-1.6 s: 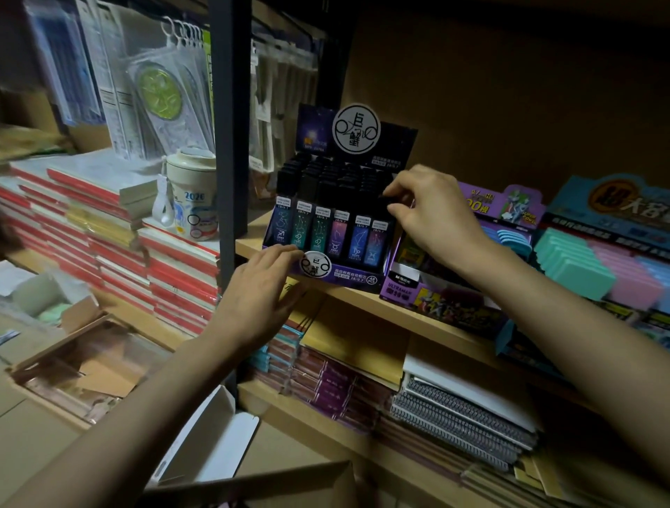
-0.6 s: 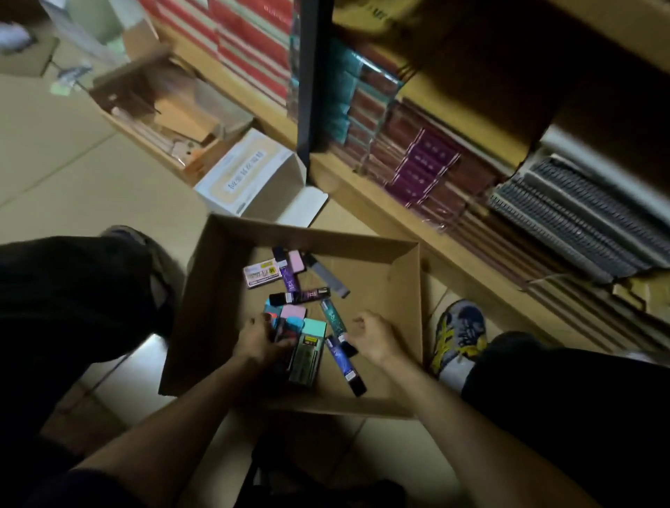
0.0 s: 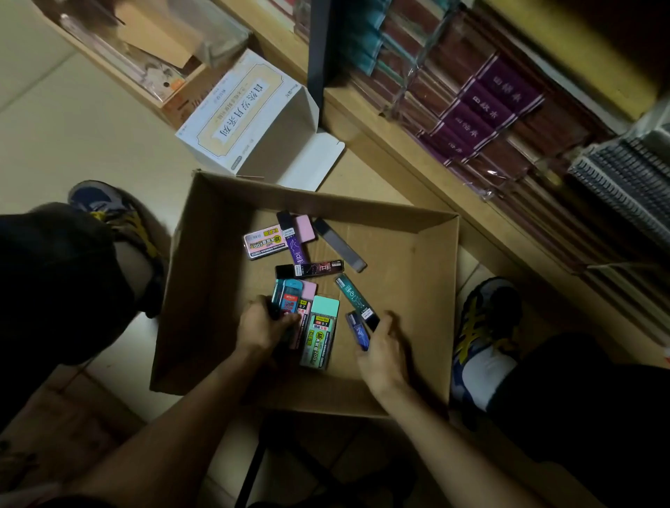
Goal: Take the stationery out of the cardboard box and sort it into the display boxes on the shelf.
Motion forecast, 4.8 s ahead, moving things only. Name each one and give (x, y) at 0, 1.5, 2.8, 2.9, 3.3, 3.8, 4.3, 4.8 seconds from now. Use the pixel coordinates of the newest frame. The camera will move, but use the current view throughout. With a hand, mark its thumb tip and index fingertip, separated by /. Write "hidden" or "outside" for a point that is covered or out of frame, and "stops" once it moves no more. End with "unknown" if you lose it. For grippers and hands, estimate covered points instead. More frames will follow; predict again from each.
blue lead tube with black cap: (359, 332) (391, 285) hidden hidden hidden hidden hidden hidden
teal cartoon lead case: (290, 299) (336, 284) hidden hidden hidden hidden hidden hidden
pink-capped lead case: (303, 311) (361, 311) hidden hidden hidden hidden hidden hidden
left hand: (295, 316)/(278, 303) (350, 283)/(346, 263) unknown
right hand: (359, 348)/(379, 317) (369, 292)/(377, 278) unknown

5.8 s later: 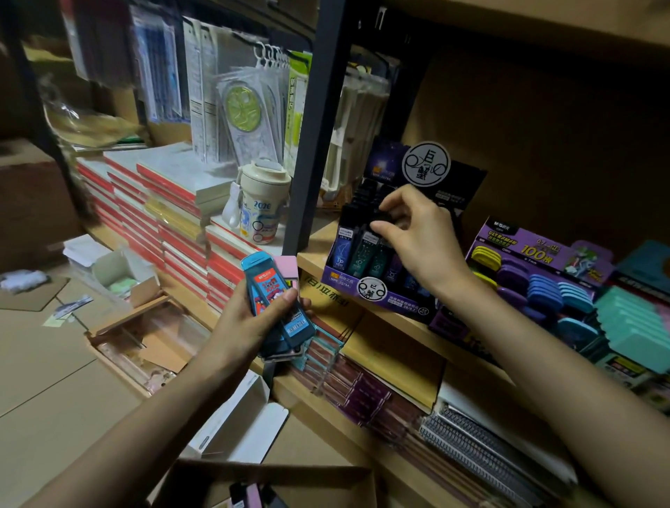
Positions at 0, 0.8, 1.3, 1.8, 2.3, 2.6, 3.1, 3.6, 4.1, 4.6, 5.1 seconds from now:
teal cartoon lead case: (275, 300) (286, 299) (389, 351) (558, 334) (598, 323) (574, 325) (617, 332) (617, 332) hidden hidden hidden
teal cartoon lead case: hidden hidden (351, 372) (425, 356) (441, 363) (442, 362) (458, 374) (484, 370) (593, 315) (559, 326) (553, 319)
pink-capped lead case: (289, 281) (299, 280) (378, 325) (471, 380) (487, 382) (487, 381) (485, 378) (483, 376) (482, 378) (501, 379) (654, 414)
left hand: (289, 295)/(285, 278) (300, 297)/(296, 277) (402, 357)/(397, 324) (464, 343)/(474, 339) (481, 361)/(483, 349) (482, 362)/(485, 349) (501, 381)/(491, 359) (503, 371)/(499, 360) (487, 352)/(486, 348) (503, 351)/(514, 349) (662, 394)/(665, 386)
right hand: (371, 219)/(376, 205) (347, 230)/(352, 186) (378, 310)/(380, 296) (556, 296)/(566, 289) (595, 301)/(617, 288) (575, 312)/(587, 300) (497, 328)/(498, 326) (510, 343)/(515, 331) (623, 298)/(630, 283) (593, 313)/(598, 302) (662, 377)/outside

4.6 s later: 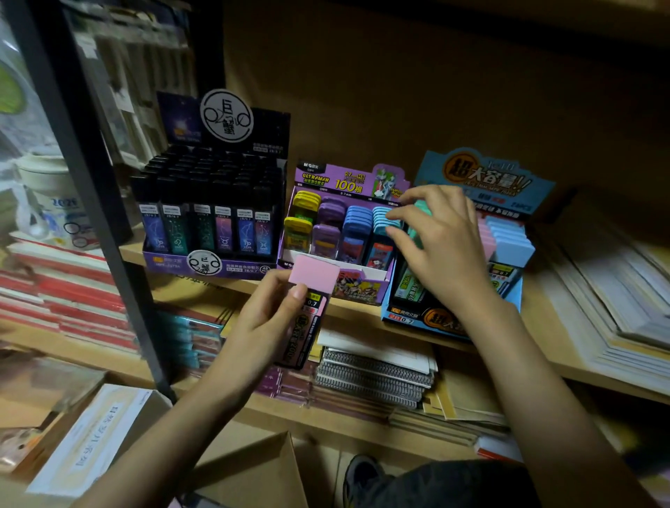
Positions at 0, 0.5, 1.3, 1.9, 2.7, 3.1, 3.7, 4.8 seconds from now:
pink-capped lead case: (304, 311) (407, 297) (461, 281) (459, 289) stops
purple lead tube with grey back: outside outside outside outside outside (222, 507) outside outside
left hand: (303, 284)/(316, 280) (421, 279)/(428, 272) (395, 322)/(386, 277) (272, 427)/(276, 420) outside outside outside outside
right hand: (391, 227)/(395, 217) (426, 265)/(435, 247) (480, 260)/(477, 241) (359, 377)/(350, 364) outside/(213, 496) outside/(225, 496) outside outside

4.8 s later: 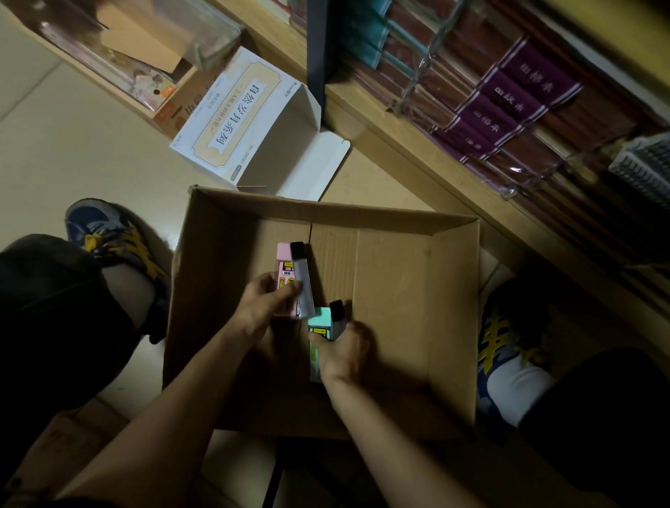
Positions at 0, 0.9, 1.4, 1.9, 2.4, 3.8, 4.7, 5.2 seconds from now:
pink-capped lead case: (286, 278) (389, 285) (461, 226) hidden hidden hidden hidden hidden
mint-capped lead case: (320, 341) (441, 296) (669, 369) hidden hidden hidden hidden hidden
purple lead tube with black cap: (337, 317) (482, 276) outside hidden hidden hidden hidden hidden
dark red lead tube with black cap: hidden (448, 283) outside hidden hidden hidden hidden hidden
purple lead tube with grey back: (303, 280) (386, 238) hidden hidden hidden hidden hidden hidden
left hand: (298, 286)/(296, 281) (439, 301)/(414, 258) (601, 309)/(586, 249) unknown
right hand: (311, 333)/(334, 330) (431, 247)/(426, 240) outside unknown

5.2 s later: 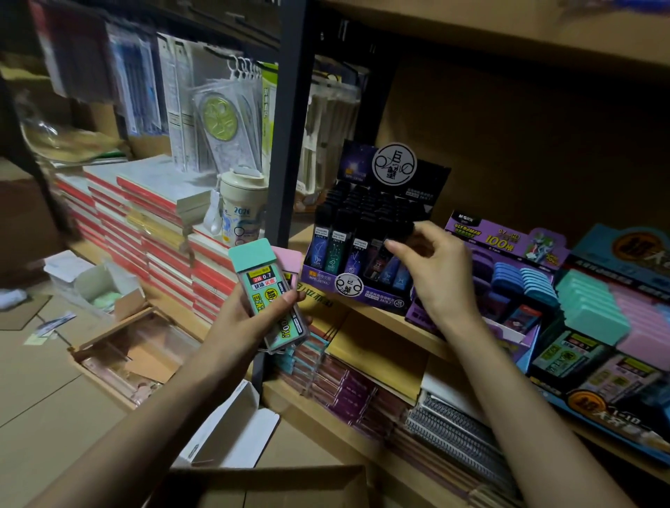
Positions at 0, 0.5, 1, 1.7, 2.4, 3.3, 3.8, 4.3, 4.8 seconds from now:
pink-capped lead case: (290, 271) (290, 275) (324, 296) (393, 329) (425, 360) (440, 368) (476, 392) outside (648, 375)
mint-capped lead case: (267, 293) (268, 299) (299, 317) (417, 354) (596, 345) (580, 357) stops
purple lead tube with grey back: hidden hidden hidden (383, 355) (419, 372) (437, 383) (470, 414) (420, 370) (430, 386)
left hand: (289, 297)/(286, 276) (288, 304)/(284, 279) (320, 331)/(314, 296) (391, 340)/(405, 323) (421, 352)/(432, 345) (439, 358)/(451, 352) (475, 384)/(500, 388) (436, 342)/(445, 355) (441, 345)/(449, 366)
right hand: (387, 239)/(390, 232) (381, 244)/(385, 241) (343, 271)/(352, 288) (425, 339)/(429, 334) (608, 342)/(633, 321) (583, 355)/(611, 377) (478, 379)/(470, 369) outside (656, 363)/(662, 361)

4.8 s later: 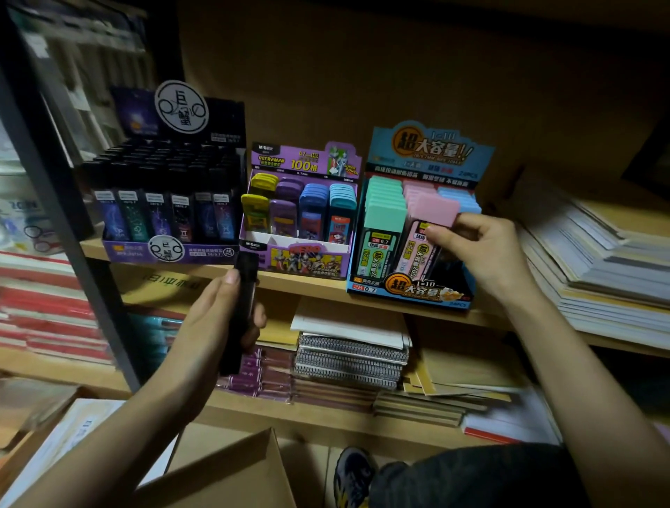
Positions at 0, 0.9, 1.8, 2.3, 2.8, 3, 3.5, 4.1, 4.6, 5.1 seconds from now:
pink-capped lead case: (425, 241) (419, 249) stops
purple lead tube with grey back: (240, 312) (248, 317) (231, 298) (168, 204) (168, 191) (174, 188) (167, 187) (170, 196) stops
left hand: (234, 268)/(261, 289) (244, 276)/(269, 294) (240, 286)/(245, 263) (151, 241)/(128, 208) (125, 247)/(96, 216) (131, 246)/(112, 213) (129, 245)/(110, 213) (131, 246)/(111, 216) (100, 201)/(88, 184) (111, 166)/(128, 161)
right hand: (424, 228)/(425, 224) (419, 239)/(417, 223) (256, 259)/(255, 258) (205, 172)/(203, 162) (193, 171)/(192, 164) (203, 166)/(200, 156) (192, 162)/(192, 152) (195, 174)/(195, 166) (195, 157)/(201, 135) (162, 157)/(195, 147)

